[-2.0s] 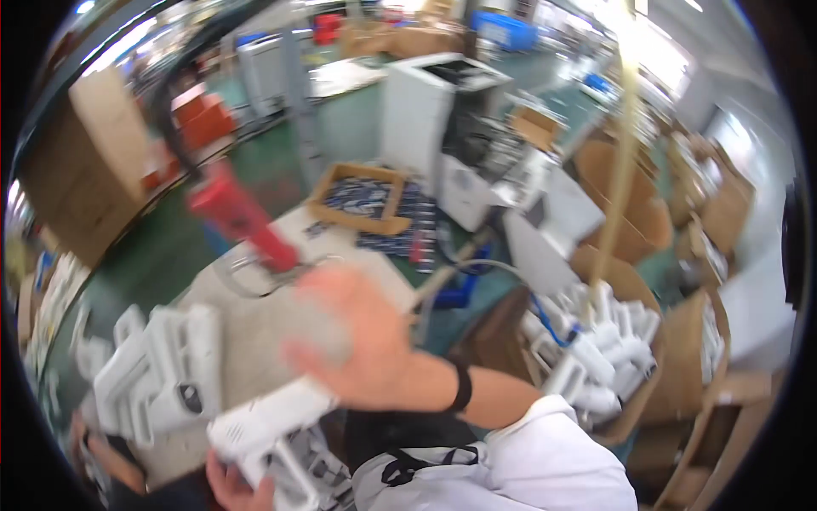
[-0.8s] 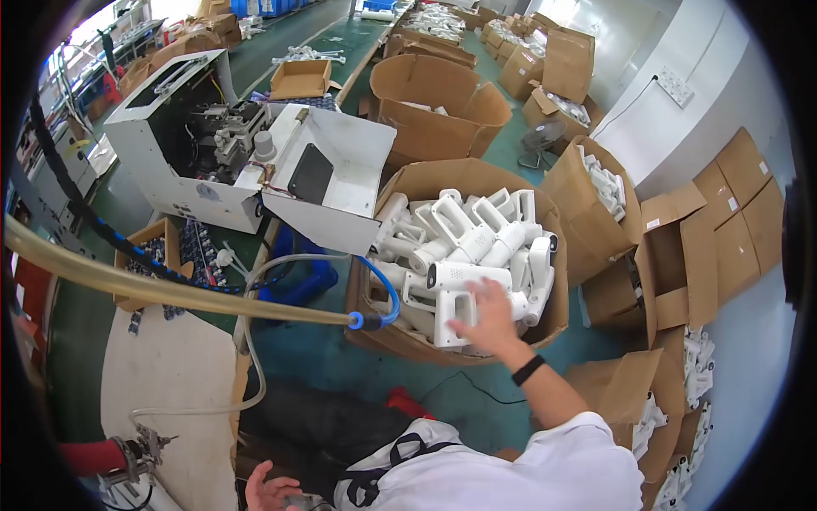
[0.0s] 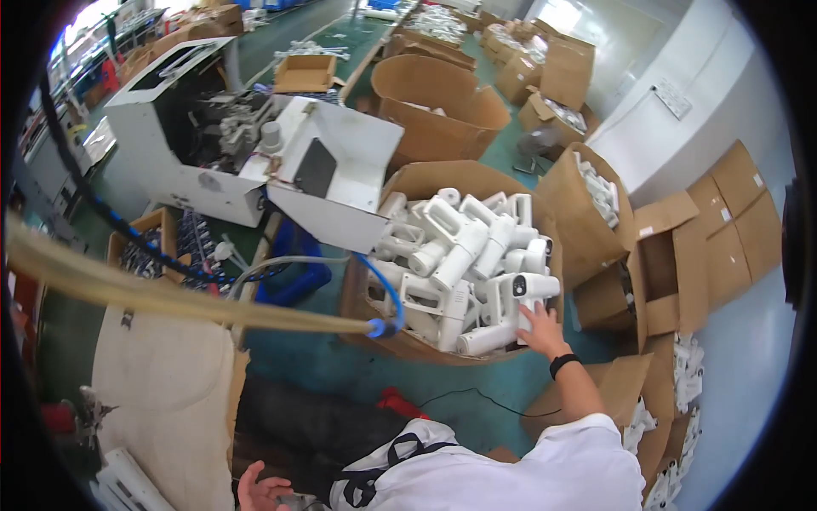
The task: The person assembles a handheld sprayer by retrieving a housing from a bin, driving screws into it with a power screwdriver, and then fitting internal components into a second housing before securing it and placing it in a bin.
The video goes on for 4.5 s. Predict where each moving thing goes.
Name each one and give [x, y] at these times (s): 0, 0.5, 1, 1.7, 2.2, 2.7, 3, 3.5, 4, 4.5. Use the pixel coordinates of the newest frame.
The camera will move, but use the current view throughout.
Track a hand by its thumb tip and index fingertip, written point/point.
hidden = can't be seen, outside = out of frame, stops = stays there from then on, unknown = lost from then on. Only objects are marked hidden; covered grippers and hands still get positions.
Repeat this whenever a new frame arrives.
red hanging power screwdriver: hidden hidden [51, 391] hidden [36, 314] [46, 321] [62, 323] [50, 347] [52, 354] hidden
white sprayer housing: [526, 294] hidden hidden [148, 503] [152, 447] [156, 445] [157, 442] [160, 441] [158, 450] [160, 435]
right hand: [522, 332]/[524, 313] outside/[187, 485] unknown

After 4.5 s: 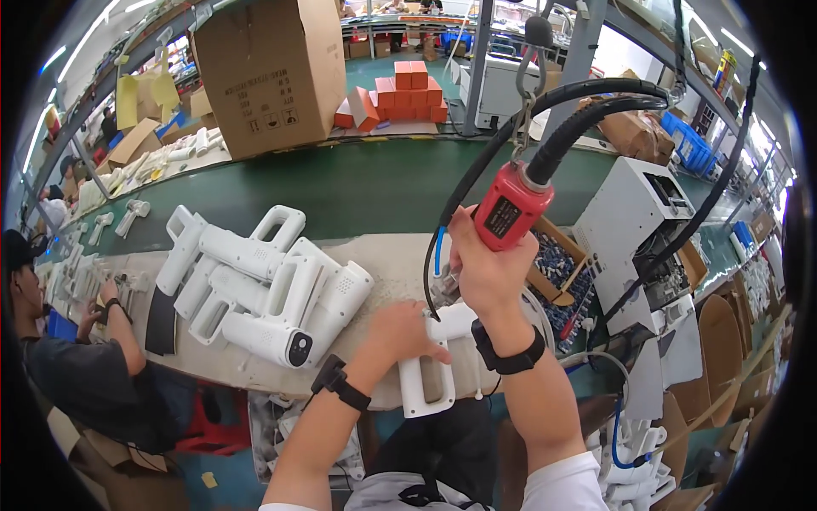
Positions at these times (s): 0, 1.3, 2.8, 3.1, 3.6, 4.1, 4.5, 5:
red hanging power screwdriver: [508, 213] [578, 228] [429, 255] [532, 242] [476, 260] [551, 273] [558, 285] [451, 288]
white sprayer housing: [434, 335] [441, 323] [467, 310] [454, 322] [465, 317] [447, 287] stops
left hand: [448, 358]/[420, 313] [428, 345]/[390, 303] [445, 354]/[416, 304] [442, 351]/[405, 299] [450, 353]/[413, 307] [430, 324]/[398, 281] [437, 323]/[406, 280] [427, 320]/[407, 288]
right hand: [454, 211]/[458, 220] [495, 222]/[497, 224] [392, 258]/[402, 260] [456, 244]/[462, 243] [428, 260]/[440, 258] [489, 268]/[495, 272] [483, 276]/[487, 283] [406, 287]/[416, 290]

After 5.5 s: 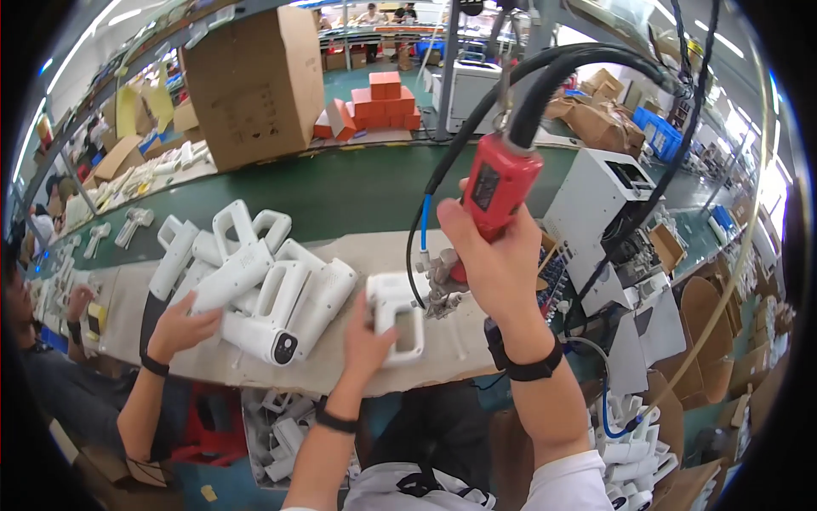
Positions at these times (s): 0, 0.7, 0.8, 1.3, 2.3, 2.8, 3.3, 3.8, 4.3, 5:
red hanging power screwdriver: [495, 194] [481, 235] [481, 235] [481, 235] [470, 218] [520, 239] [522, 246] [563, 241] [618, 251] [527, 215]
white sprayer housing: [402, 296] [527, 467] [573, 489] hidden hidden hidden hidden hidden hidden hidden
white sprayer housing: [259, 335] [259, 335] [259, 335] [259, 335] [274, 330] [225, 341] [199, 311] [232, 296] [387, 323] [395, 328]
left hand: [396, 333]/[368, 293] [381, 454]/[392, 398] [373, 437]/[384, 387] [338, 414]/[324, 362] [294, 327]/[276, 304] [230, 333]/[225, 303] [177, 288]/[188, 265] [240, 368]/[236, 305] [390, 355]/[411, 331] [451, 340]/[435, 310]
right hand: [455, 213]/[468, 198] [579, 486]/[574, 462] [615, 499]/[612, 484] [593, 468]/[589, 476] [443, 232]/[448, 210] [481, 252]/[485, 226] [480, 259]/[482, 233] [508, 248]/[511, 231] [550, 243]/[554, 241] [479, 220]/[484, 221]

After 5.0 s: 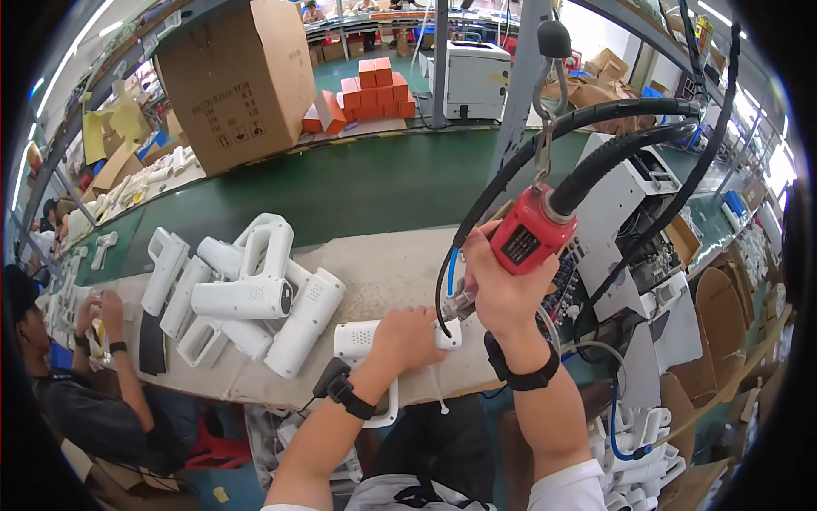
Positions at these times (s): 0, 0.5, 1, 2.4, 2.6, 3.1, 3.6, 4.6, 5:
red hanging power screwdriver: [526, 238] [559, 251] [499, 268] [454, 250] [438, 260] [399, 215] [371, 230] [451, 243] [407, 266]
white sprayer housing: [389, 340] [391, 340] [392, 342] [412, 337] [412, 336] [414, 329] [419, 325] [417, 328] [425, 320]
left hand: [448, 355]/[431, 321] [446, 351]/[429, 319] [434, 362]/[418, 316] [427, 355]/[401, 310] [423, 352]/[395, 305] [409, 356]/[370, 324] [412, 355]/[379, 324] [411, 358]/[369, 309] [416, 363]/[376, 314]
right hand: [470, 234]/[476, 235] [488, 243]/[494, 242] [454, 267]/[461, 272] [401, 256]/[408, 260] [389, 268]/[398, 274] [336, 225]/[343, 232] [327, 235]/[335, 240] [360, 262]/[366, 260] [354, 278]/[362, 279]

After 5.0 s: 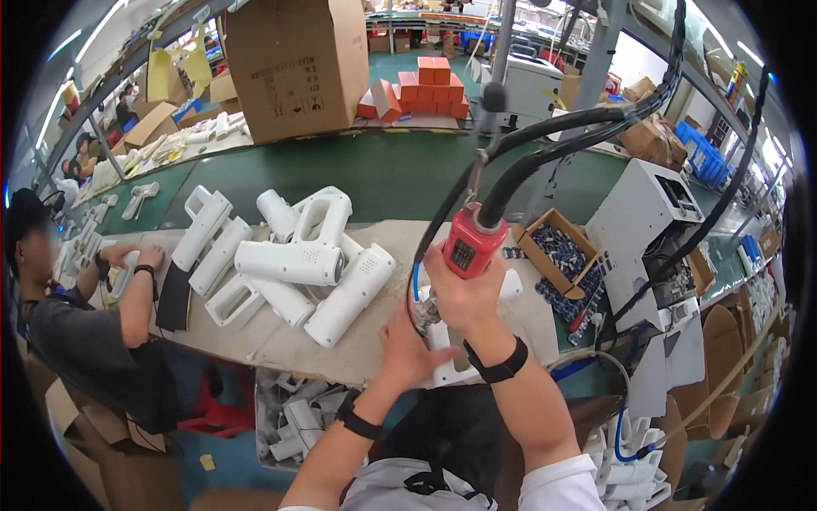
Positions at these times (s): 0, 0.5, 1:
red hanging power screwdriver: [471, 245] [581, 282] [558, 289]
white sprayer housing: [466, 304] [456, 287] [451, 288]
left hand: [449, 346]/[417, 294] [443, 330]/[409, 281] [440, 328]/[411, 280]
right hand: [429, 247]/[435, 249] [517, 277]/[527, 273] [492, 282]/[499, 283]

